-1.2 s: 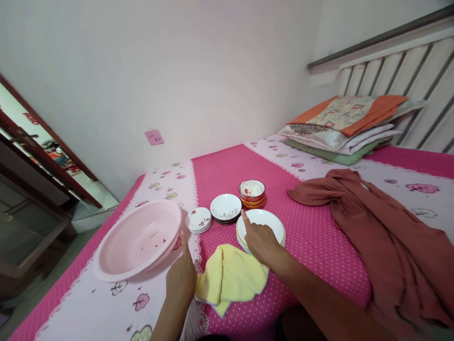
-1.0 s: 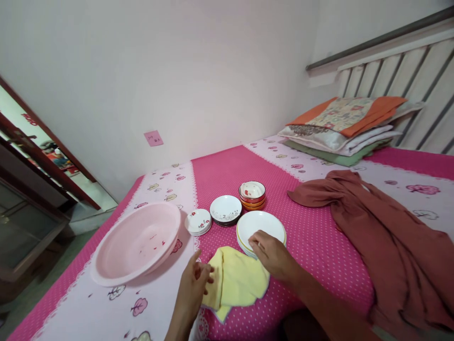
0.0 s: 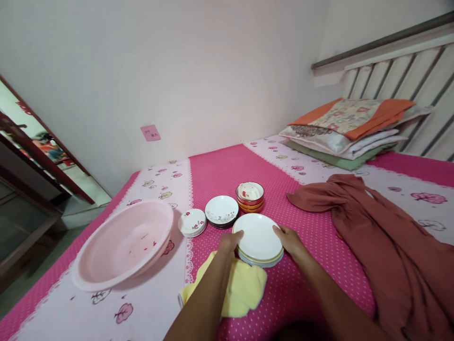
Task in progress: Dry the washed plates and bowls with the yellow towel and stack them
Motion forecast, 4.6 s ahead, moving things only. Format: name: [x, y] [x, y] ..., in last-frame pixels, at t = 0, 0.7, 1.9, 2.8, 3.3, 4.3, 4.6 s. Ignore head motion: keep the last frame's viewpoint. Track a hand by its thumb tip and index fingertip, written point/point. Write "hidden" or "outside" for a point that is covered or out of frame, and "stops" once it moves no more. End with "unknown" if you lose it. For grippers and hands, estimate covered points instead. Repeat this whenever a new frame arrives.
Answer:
pink plastic basin: [124, 243] [124, 243] [124, 243] [124, 239] [140, 202] stops
stack of yellow-rimmed white plates: [258, 239] [264, 239] [130, 240] hidden hidden [142, 244] [141, 243]
left hand: [241, 229]/[240, 231] [247, 225]/[248, 225] [113, 246]/[116, 241] unknown
right hand: [272, 225]/[271, 231] [278, 226]/[277, 222] [197, 263]/[200, 263] [149, 240]/[149, 245] [150, 215]/[153, 218] [227, 237]/[231, 241] [235, 213]/[234, 217]

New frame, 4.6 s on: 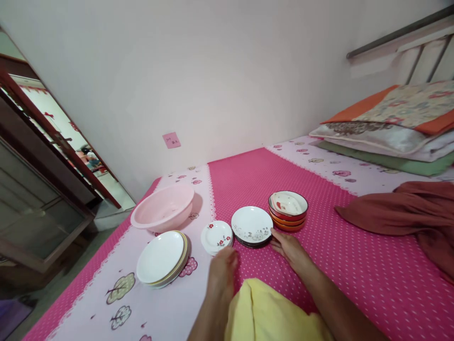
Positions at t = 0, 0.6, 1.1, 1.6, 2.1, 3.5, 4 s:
stack of black-rimmed floral plates: [252, 225] [254, 230] [259, 257] [162, 313] [120, 335] [125, 320] [125, 320]
stack of small red-flowered plates: [217, 237] [217, 237] [217, 237] [217, 237] [217, 237] [218, 237] [205, 266]
left hand: [230, 245]/[229, 243] [243, 229]/[244, 230] [252, 268]/[242, 258] [159, 329]/[151, 314] outside/[119, 340] [183, 293]/[178, 286] [198, 276]/[198, 276]
right hand: [270, 229]/[268, 232] [266, 234]/[266, 239] [272, 265]/[274, 263] [184, 316]/[188, 303] outside/[152, 329] [222, 225]/[225, 226] [211, 253]/[214, 254]

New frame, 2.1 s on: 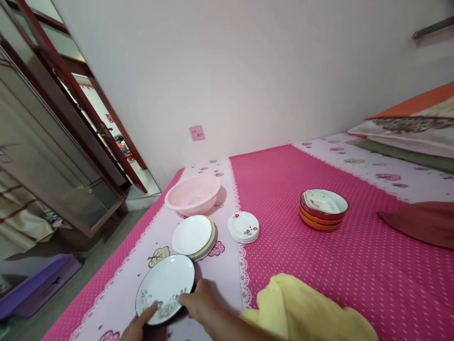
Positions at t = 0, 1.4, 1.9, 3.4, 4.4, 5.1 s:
stack of black-rimmed floral plates: [165, 289] [170, 277] stops
stack of small red-flowered plates: [243, 226] [243, 225] [232, 248] [213, 267] stops
stack of red and orange bowls: [323, 209] [323, 209] [323, 209] [321, 206] [209, 219] [192, 221]
small square dish with red motif: [322, 201] [322, 201] [322, 201] [319, 198] [208, 213] [190, 214]
left hand: [162, 304]/[160, 294] [216, 266]/[209, 261] [226, 255]/[224, 256] [317, 191]/[315, 194] [203, 214]/[208, 221] [187, 214]/[189, 220]
right hand: [180, 305]/[186, 291] [246, 215]/[248, 216] [236, 238]/[239, 240] [324, 193]/[320, 200] [208, 206]/[211, 211] [193, 209]/[195, 211]

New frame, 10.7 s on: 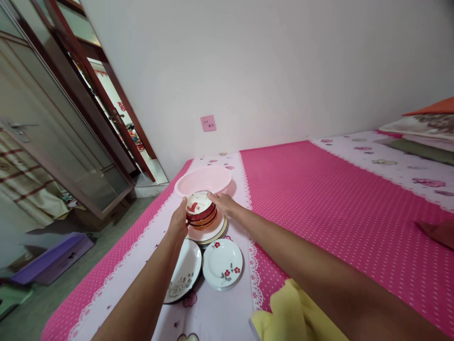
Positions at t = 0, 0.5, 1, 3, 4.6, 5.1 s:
yellow towel: [294, 315] [305, 320] [231, 320] [212, 258] [249, 266] [328, 278]
left hand: [186, 197]/[191, 202] [157, 218]/[165, 217] [213, 285]/[198, 263] unknown
right hand: [206, 194]/[209, 200] [294, 296]/[289, 264] [230, 295]/[224, 274] [342, 245]/[326, 270] [281, 249]/[272, 243] [297, 267]/[297, 267]

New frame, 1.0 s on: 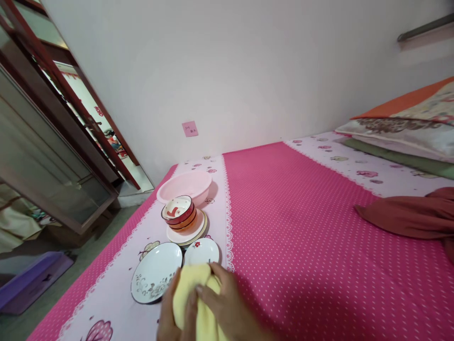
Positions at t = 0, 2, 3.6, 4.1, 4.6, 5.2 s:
yellow towel: [196, 301] [192, 257] [220, 259] [287, 260] stops
right hand: [200, 284]/[198, 268] [296, 232]/[288, 255] [246, 241]/[240, 237] [264, 255]/[265, 256] [265, 249]/[265, 252] [265, 250]/[265, 251]

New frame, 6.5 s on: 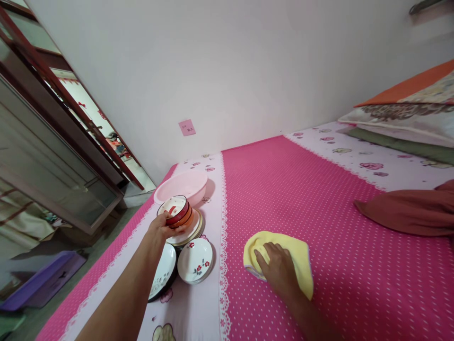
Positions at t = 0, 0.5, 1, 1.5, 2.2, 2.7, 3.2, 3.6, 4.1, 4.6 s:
stack of red and orange bowls: [176, 213] [176, 213] [177, 213] [177, 213] [177, 213] [177, 213] [177, 213] [185, 210] [194, 206] [216, 225]
small square dish with red motif: [173, 207] [173, 208] [173, 208] [173, 209] [178, 217] [193, 253] stops

